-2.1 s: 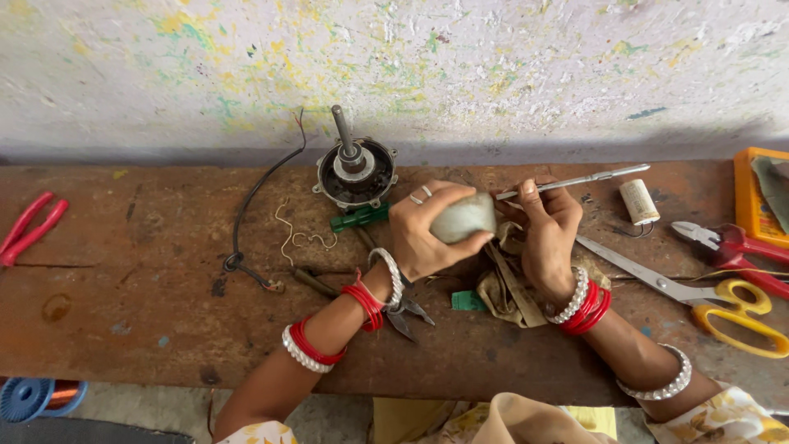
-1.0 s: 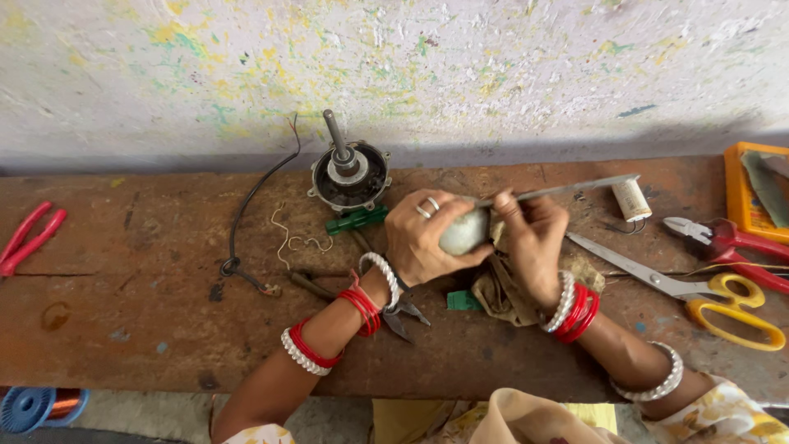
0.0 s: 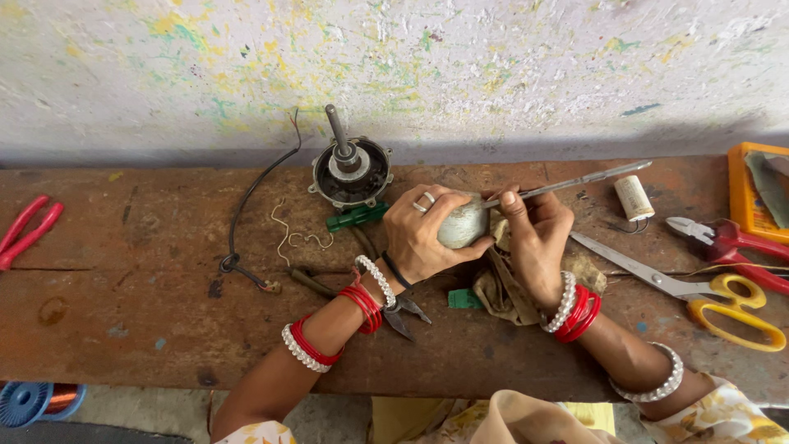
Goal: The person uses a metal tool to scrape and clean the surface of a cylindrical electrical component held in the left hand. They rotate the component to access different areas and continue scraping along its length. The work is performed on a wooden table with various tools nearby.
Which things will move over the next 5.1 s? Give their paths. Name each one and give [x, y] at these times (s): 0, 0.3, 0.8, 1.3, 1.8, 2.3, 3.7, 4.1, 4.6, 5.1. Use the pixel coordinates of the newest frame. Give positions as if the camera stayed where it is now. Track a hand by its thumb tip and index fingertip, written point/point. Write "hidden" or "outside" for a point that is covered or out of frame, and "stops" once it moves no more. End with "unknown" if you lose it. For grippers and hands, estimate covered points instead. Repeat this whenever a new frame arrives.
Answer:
grey metal motor cover: [461, 224] [462, 223] [461, 224] [463, 226] [448, 205] [437, 195] [439, 200] stops
steel screwdriver shaft: [568, 184] [569, 181] [562, 189] [567, 182] [546, 157] [522, 197] [541, 219] [541, 219] [536, 214] [545, 195]
dirty beige rag: [512, 284] [512, 284] [512, 284] [512, 284] [512, 284] [512, 284] [599, 255] [539, 270] stops
left hand: [488, 235]/[465, 200] [487, 233]/[465, 200] [486, 233]/[465, 200] [487, 234]/[466, 202] [470, 210]/[441, 180] [432, 179]/[426, 161] [414, 178]/[424, 159] [414, 178]/[425, 158] [417, 177]/[425, 160] [418, 174]/[423, 167]
right hand: [505, 195]/[500, 195] [505, 194]/[501, 194] [502, 198]/[498, 194] [500, 195]/[497, 194] [512, 178]/[510, 193] [526, 207]/[534, 209] [594, 194]/[573, 197] [538, 201]/[529, 193] [561, 209]/[554, 210] [554, 193]/[557, 191]

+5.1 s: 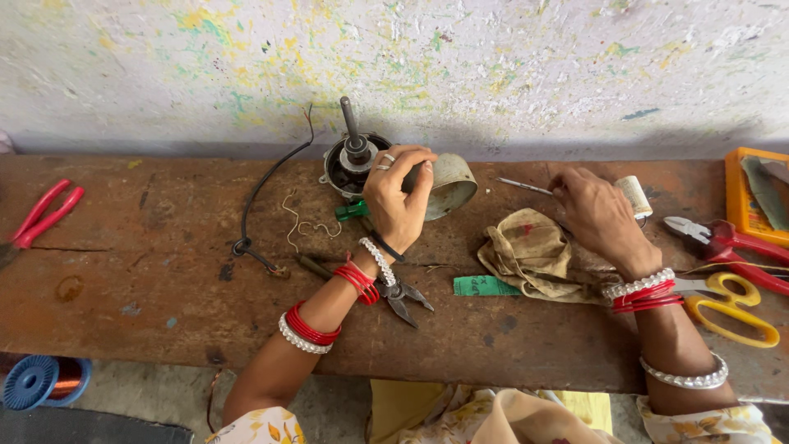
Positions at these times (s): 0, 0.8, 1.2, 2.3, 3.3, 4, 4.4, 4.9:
steel screwdriver shaft: [546, 191] [532, 184] [530, 186] [536, 184] [520, 202] [521, 205] stops
green screwdriver handle: [354, 211] [385, 202] [395, 204] [426, 162] [444, 191] [446, 191] [448, 193] [454, 197]
left hand: [424, 165]/[429, 158] [372, 194]/[384, 183] [374, 202]/[378, 201] [413, 167]/[400, 151] [444, 188]/[444, 184] [448, 191]/[447, 184] [450, 193]/[449, 185] [455, 200]/[454, 190]
right hand: [555, 189]/[558, 188] [534, 182]/[544, 185] [531, 184]/[542, 192] [542, 183]/[547, 187] [528, 203]/[532, 193] [524, 206]/[531, 199] [525, 209]/[530, 202] [521, 214]/[526, 201]

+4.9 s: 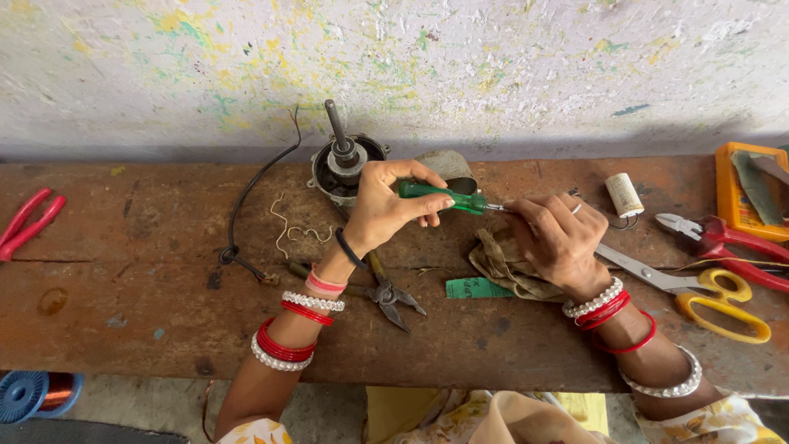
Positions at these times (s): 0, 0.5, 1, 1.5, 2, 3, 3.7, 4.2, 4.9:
grey metal motor cover: [444, 175] [444, 175] [444, 175] [444, 175] [444, 175] [444, 175] [444, 175] [429, 203] [451, 204]
steel screwdriver shaft: [505, 208] [515, 211] [503, 218] [497, 217] hidden hidden [263, 259] stops
green screwdriver handle: [443, 197] [443, 197] [452, 206] [428, 191] hidden hidden [254, 200] stops
dirty beige rag: [517, 264] [517, 264] [517, 264] [517, 264] [508, 269] [548, 239] [571, 213] stops
green sandpaper strip: [478, 289] [478, 289] [478, 289] [478, 289] [478, 289] [478, 289] [471, 281] [492, 200] [503, 197]
left hand: [444, 200]/[443, 189] [447, 202]/[445, 192] [458, 211]/[456, 204] [437, 190]/[439, 178] [303, 162]/[284, 158] [269, 186]/[251, 174] [431, 181]/[414, 140] [452, 252]/[446, 159] [474, 243]/[445, 164]
right hand: [510, 212]/[515, 200] [508, 214]/[516, 201] [500, 220]/[505, 208] [499, 223]/[505, 208] [474, 230]/[492, 217] [531, 187]/[546, 176] [467, 295]/[469, 272] [507, 199]/[505, 191] [506, 195]/[509, 193]

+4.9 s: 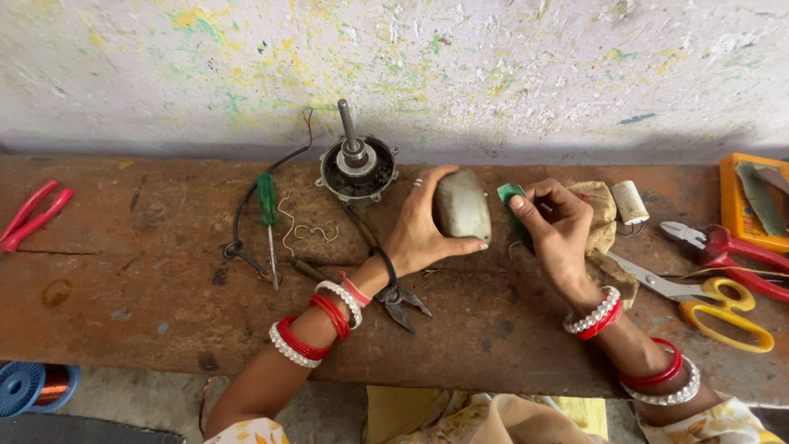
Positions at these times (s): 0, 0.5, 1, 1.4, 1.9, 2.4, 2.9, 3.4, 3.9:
green sandpaper strip: [513, 201] [484, 210] [459, 182] [460, 201] [463, 208] [462, 214] [451, 232] [472, 212] [467, 205]
right hand: [514, 199]/[517, 197] [479, 175]/[496, 189] [458, 162]/[474, 161] [459, 160]/[442, 140] [456, 159]/[445, 143] [452, 163]/[444, 145] [432, 175]/[428, 149] [455, 159]/[452, 144] [449, 160]/[450, 148]

